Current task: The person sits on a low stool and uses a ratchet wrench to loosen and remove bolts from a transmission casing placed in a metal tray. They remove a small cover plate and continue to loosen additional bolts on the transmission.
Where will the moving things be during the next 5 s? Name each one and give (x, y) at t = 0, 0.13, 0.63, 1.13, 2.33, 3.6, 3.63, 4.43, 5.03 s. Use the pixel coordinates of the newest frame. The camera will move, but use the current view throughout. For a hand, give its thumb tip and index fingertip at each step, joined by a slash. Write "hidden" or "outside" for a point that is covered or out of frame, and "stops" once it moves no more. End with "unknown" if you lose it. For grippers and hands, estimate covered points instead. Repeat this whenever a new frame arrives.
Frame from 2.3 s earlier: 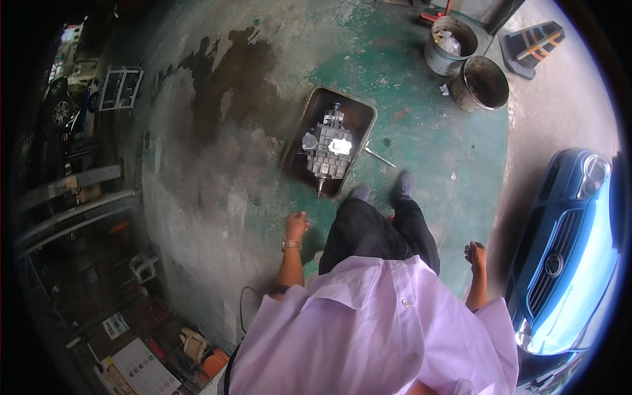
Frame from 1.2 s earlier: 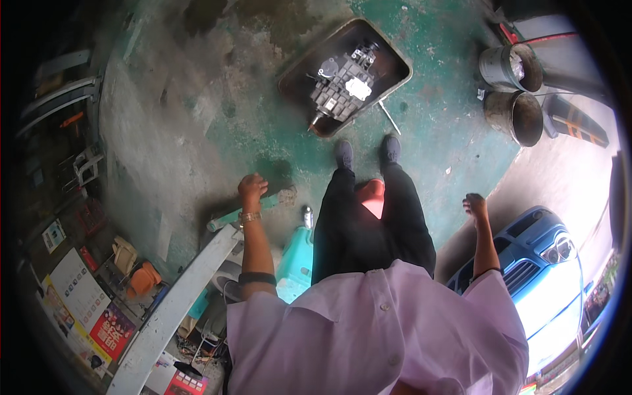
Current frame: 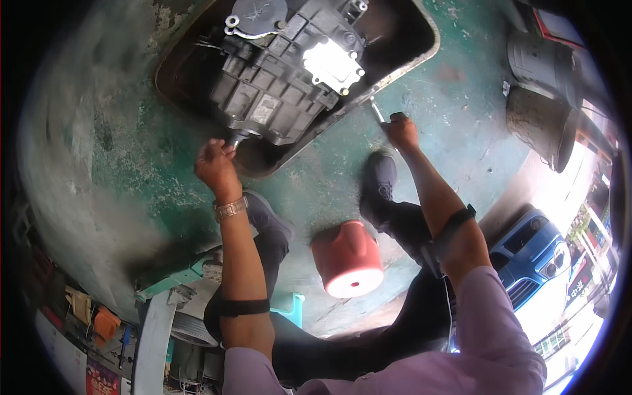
silver ratchet wrench with socket: (383, 121) (381, 114) (373, 100) (362, 143) (310, 223) (318, 225) stops
left hand: (212, 138)/(216, 138) (179, 126)/(184, 125) (108, 154)/(113, 151) (71, 290)/(73, 277) (191, 234)/(187, 225) (208, 227)/(197, 215) (209, 227)/(198, 215) (215, 229)/(203, 217) (216, 227)/(204, 215)
right hand: (381, 123)/(390, 117) (376, 117)/(385, 109) (366, 102)/(375, 99) (359, 120)/(361, 134) (298, 240)/(305, 235) (303, 238)/(308, 236) stops

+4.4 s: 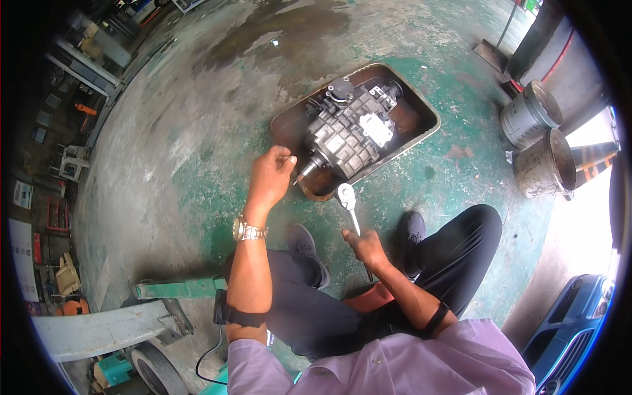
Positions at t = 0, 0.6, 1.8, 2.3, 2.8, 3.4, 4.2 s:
left hand: (294, 157)/(288, 153) (294, 158)/(288, 154) (292, 160)/(288, 155) (291, 162)/(286, 157) (308, 169)/(302, 162) (322, 170)/(330, 180) (310, 173)/(303, 171)

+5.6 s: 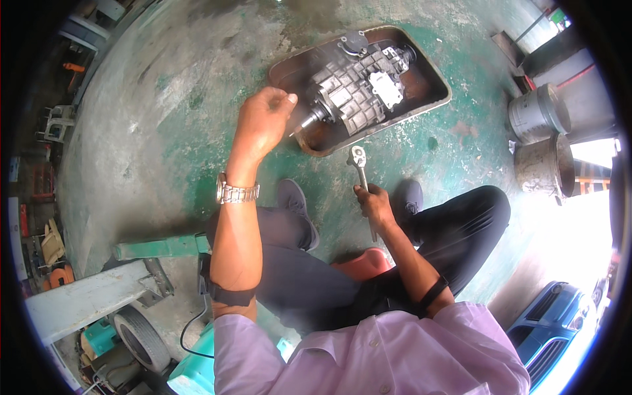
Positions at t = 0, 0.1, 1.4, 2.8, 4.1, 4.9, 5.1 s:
silver ratchet wrench with socket: (365, 190) (369, 180) (398, 103) (400, 109) (400, 110) (407, 107) (418, 88)
left hand: (294, 96)/(286, 99) (293, 96)/(286, 98) (303, 100)/(290, 97) (302, 98)/(290, 94) (308, 99)/(296, 95) (312, 96)/(298, 89) (312, 95)/(299, 90)
right hand: (357, 187)/(359, 198) (361, 176)/(361, 186) (390, 94)/(389, 104) (390, 112)/(395, 116) (392, 117)/(393, 117) (398, 108)/(399, 101) (406, 88)/(409, 87)

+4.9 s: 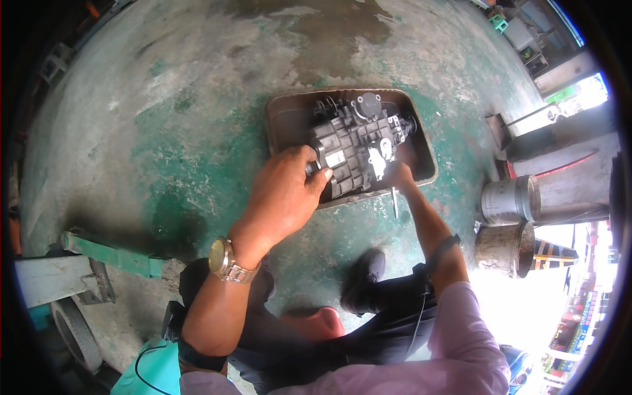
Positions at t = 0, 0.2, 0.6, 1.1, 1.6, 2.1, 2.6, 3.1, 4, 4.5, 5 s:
silver ratchet wrench with socket: (391, 177) (409, 164) (415, 164) (409, 167) (400, 175) (387, 177) (400, 173) (406, 173) (406, 167) (422, 162) (414, 256)
left hand: (325, 172)/(310, 156) (327, 172)/(312, 158) (321, 168)/(306, 152) (324, 169)/(310, 153) (325, 171)/(310, 154) (326, 170)/(311, 151) (326, 171)/(312, 152) (333, 171)/(317, 153) (332, 171)/(317, 154) (319, 155)/(303, 143) (303, 156)/(291, 151)
right hand: (383, 176)/(385, 169) (399, 161)/(401, 160) (403, 158)/(406, 155) (398, 160)/(397, 161) (388, 175)/(392, 172) (379, 174)/(380, 173) (389, 172)/(394, 166) (394, 167)/(398, 165) (394, 161)/(397, 163) (409, 145)/(412, 152) (406, 238)/(406, 243)

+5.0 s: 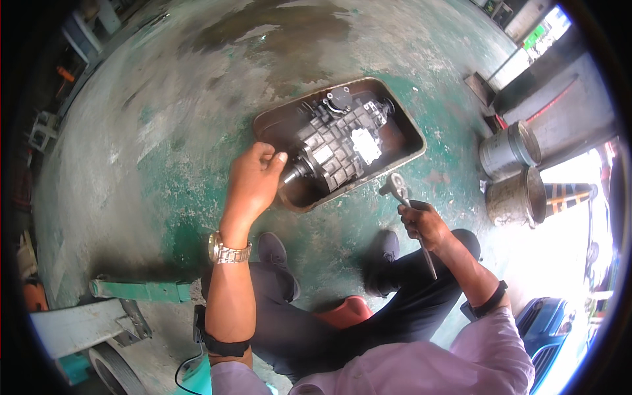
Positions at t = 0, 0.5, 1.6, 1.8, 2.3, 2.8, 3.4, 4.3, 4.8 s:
silver ratchet wrench with socket: (414, 222) (411, 227) (405, 229) (406, 229) (403, 225) (403, 214) (450, 215) (450, 207) (450, 205)
left hand: (283, 155)/(274, 154) (293, 156)/(283, 156) (285, 167)/(274, 162) (286, 168)/(275, 163) (281, 168)/(272, 164) (274, 162)/(267, 158) (328, 106)/(317, 107) (333, 106)/(325, 105) (332, 106)/(327, 104)
right hand: (402, 207)/(403, 212) (397, 208)/(397, 216) (394, 209)/(392, 220) (395, 211)/(394, 222) (389, 206)/(391, 217) (394, 192)/(388, 204) (446, 191)/(441, 200) (443, 201)/(441, 210) (443, 200)/(440, 204)

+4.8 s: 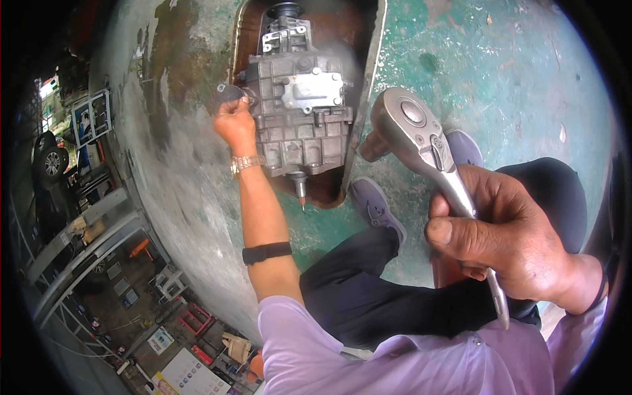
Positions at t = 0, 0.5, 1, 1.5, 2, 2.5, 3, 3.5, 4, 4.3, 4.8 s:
silver ratchet wrench with socket: (464, 205) (464, 205) (462, 203) (459, 205) (448, 193) (432, 158) (433, 153) (427, 157) (435, 17) (453, 84) (445, 91)
left hand: (245, 97)/(241, 102) (245, 99)/(239, 97) (246, 99)/(239, 105) (244, 99)/(239, 101) (220, 87)/(213, 91) (220, 84)/(220, 93) (219, 82)/(219, 92) (220, 82)/(223, 92) stops
right hand: (426, 232)/(435, 220) (425, 230)/(434, 219) (422, 227)/(431, 216) (418, 227)/(427, 216) (417, 227)/(427, 213) (409, 203)/(422, 188) (429, 176)/(453, 194) (443, 151)/(448, 182) (436, 20)/(432, 19) (451, 90)/(448, 83) (436, 66)/(437, 63)

